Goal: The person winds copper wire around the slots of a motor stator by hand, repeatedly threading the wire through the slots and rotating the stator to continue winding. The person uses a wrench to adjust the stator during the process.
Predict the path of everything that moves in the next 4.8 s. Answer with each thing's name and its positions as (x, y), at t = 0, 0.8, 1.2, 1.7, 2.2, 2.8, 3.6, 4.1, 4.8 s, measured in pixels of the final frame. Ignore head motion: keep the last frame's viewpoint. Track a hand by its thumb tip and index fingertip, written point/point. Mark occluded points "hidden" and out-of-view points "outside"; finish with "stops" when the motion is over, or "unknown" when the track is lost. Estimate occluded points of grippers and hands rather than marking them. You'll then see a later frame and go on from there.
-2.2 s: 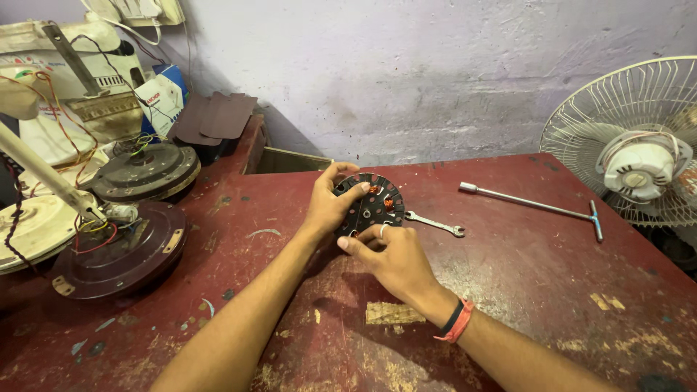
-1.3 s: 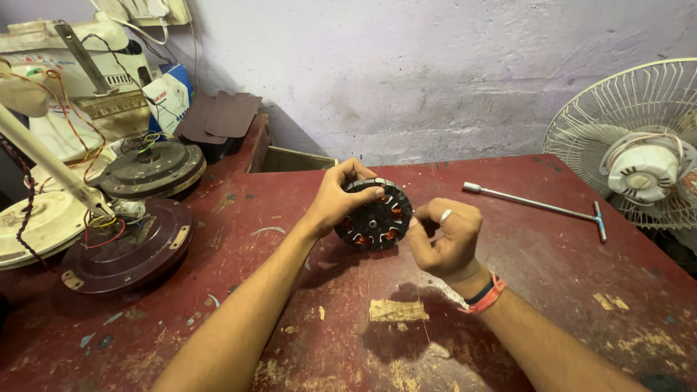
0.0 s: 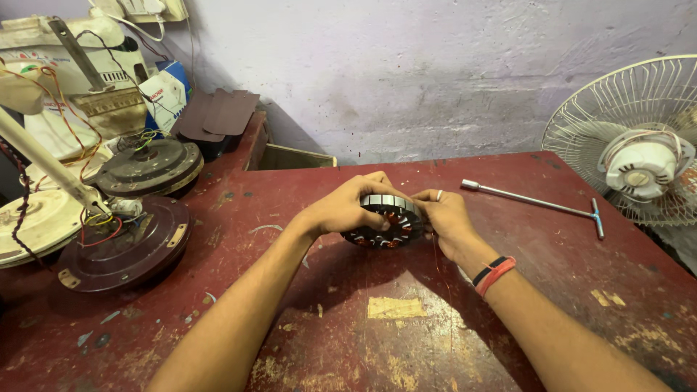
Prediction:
black motor stator with copper coils: (384, 220) (363, 212) (359, 210) (360, 210) (381, 211) (375, 212) (372, 211) stops
thin copper wire strand: (433, 240) (404, 238) (410, 238) (413, 237) (420, 252) (396, 233) (355, 239) (351, 241) (388, 216)
left hand: (382, 231)/(407, 204) (356, 205)/(365, 199) (348, 200)/(350, 198) (348, 197)/(350, 198) (366, 205)/(370, 198) (371, 197)/(375, 178) (369, 195)/(366, 172) (361, 204)/(375, 191) (369, 195)/(361, 174)
right hand: (414, 200)/(410, 203) (402, 205)/(399, 199) (396, 202)/(392, 202) (395, 197)/(390, 201) (397, 201)/(394, 206) (384, 222)/(385, 229) (334, 315)/(344, 322) (329, 325)/(339, 330) (386, 210)/(383, 227)

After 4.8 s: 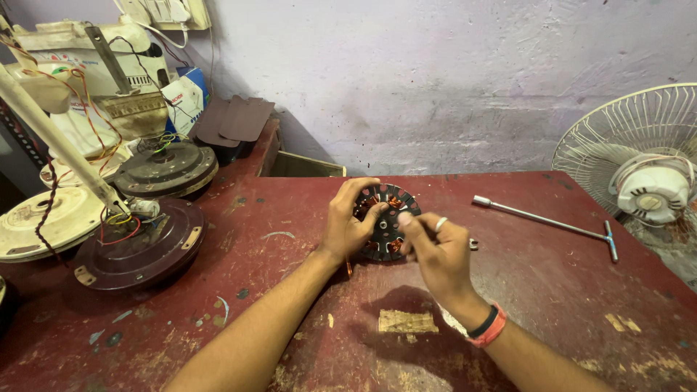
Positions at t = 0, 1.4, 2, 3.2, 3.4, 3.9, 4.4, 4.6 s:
thin copper wire strand: (405, 226) (431, 204) (415, 236) (389, 256) (392, 254) (391, 252) (390, 265) (391, 264)
left hand: (386, 205)/(379, 184) (388, 198)/(382, 180) (395, 207)/(389, 176) (382, 198)/(393, 195) (382, 197)/(392, 197) (382, 197)/(389, 198) (379, 196)/(383, 202) (379, 195)/(381, 202)
right hand: (404, 220)/(399, 238) (435, 199)/(436, 218) (418, 207)/(417, 215) (397, 226)/(398, 230) (393, 227)/(399, 223) (413, 228)/(386, 217) (397, 225)/(384, 207) (387, 223)/(383, 208)

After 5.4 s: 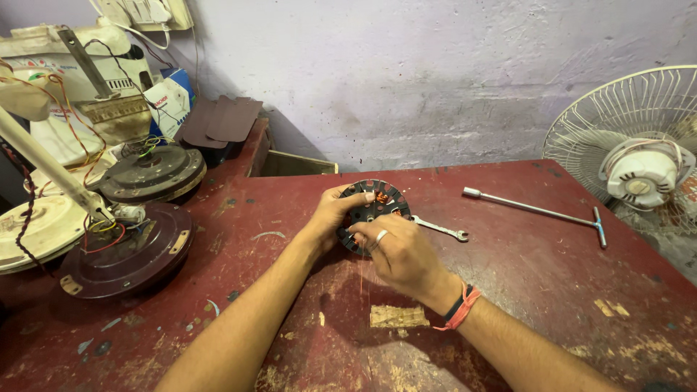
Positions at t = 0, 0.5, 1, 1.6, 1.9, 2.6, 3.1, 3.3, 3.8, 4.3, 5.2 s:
thin copper wire strand: (362, 259) (360, 255) (372, 225) (370, 231) (362, 239) (396, 229) (377, 225) (381, 219) (374, 235) (389, 233) (375, 228)
left hand: (369, 195)/(373, 196) (371, 200)/(371, 201) (369, 197)/(372, 196) (369, 190)/(371, 180) (373, 191)/(373, 182) stops
right hand: (362, 237)/(357, 231) (368, 243)/(359, 239) (364, 264)/(346, 258) (373, 248)/(361, 243) (370, 261)/(351, 253) (399, 215)/(390, 217) (369, 251)/(361, 252) (368, 265)/(351, 259) (357, 291)/(336, 282) (348, 372)/(329, 348) (371, 245)/(370, 252)

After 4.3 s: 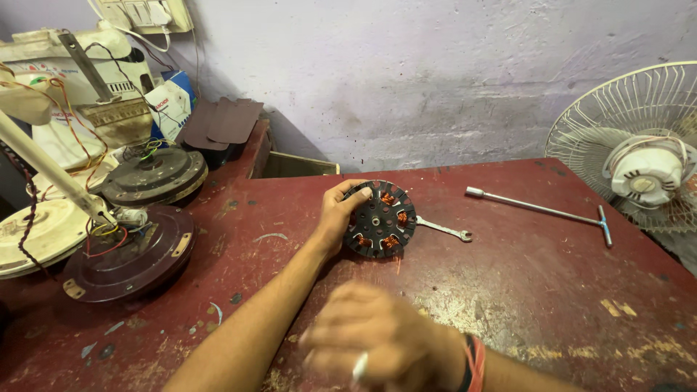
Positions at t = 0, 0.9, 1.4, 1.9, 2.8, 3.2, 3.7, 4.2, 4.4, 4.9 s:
thin copper wire strand: (390, 234) (376, 230) (369, 241) (360, 254) (438, 195) (437, 201) (418, 212) (395, 247) (395, 258) (388, 258)
left hand: (368, 191)/(374, 186) (381, 202)/(378, 185) (382, 200)/(375, 180) (365, 210)/(387, 202) (372, 194)/(359, 182) (380, 193)/(361, 181) (374, 195)/(374, 155) (371, 197)/(379, 178) (368, 197)/(380, 189) (368, 194)/(377, 195)
right hand: (349, 377)/(330, 353) (372, 247)/(371, 254) unknown

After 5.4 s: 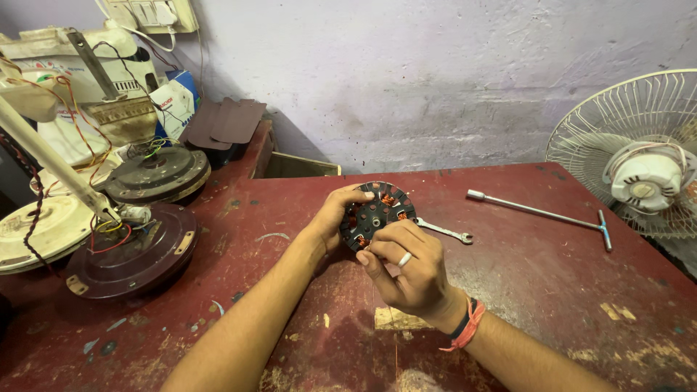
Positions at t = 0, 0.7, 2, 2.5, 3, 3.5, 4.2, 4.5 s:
thin copper wire strand: (381, 234) (383, 226) (379, 236) (377, 241) (375, 239) (378, 237) (410, 257) (371, 226)
left hand: (369, 196)/(381, 192) (372, 194)/(378, 175) (382, 192)/(384, 189) (383, 200)/(380, 188) (385, 201)/(382, 189) (373, 196)/(380, 187) (383, 199)/(381, 190) (382, 201)/(374, 184)
right hand: (360, 252)/(372, 250) (350, 266)/(362, 264) (337, 294)/(353, 299) (331, 322)/(349, 326) (316, 352)/(341, 343) (377, 265)/(390, 281) (391, 209)/(391, 204) (358, 259)/(357, 258)

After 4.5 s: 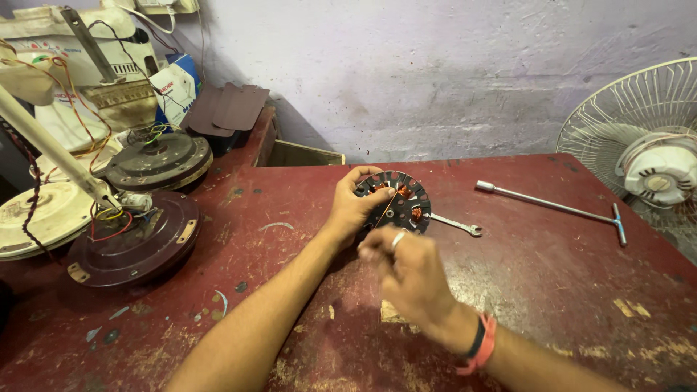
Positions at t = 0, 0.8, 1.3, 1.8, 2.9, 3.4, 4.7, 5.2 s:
thin copper wire strand: (381, 218) (391, 209) (375, 245) (372, 242) (375, 230) (370, 237) (433, 266) (424, 264)
left hand: (391, 192)/(383, 174) (380, 186)/(384, 172) (390, 186)/(386, 179) (389, 186)/(385, 179) (390, 186)/(384, 177) (374, 180)/(377, 165) (391, 185)/(381, 172) (391, 184)/(386, 174)
right hand: (368, 251)/(366, 250) (411, 221)/(392, 208) (398, 202)/(400, 193) (396, 201)/(399, 192) (328, 348)/(332, 342) (358, 278)/(355, 274) (432, 191)/(420, 209) (425, 197)/(415, 211)

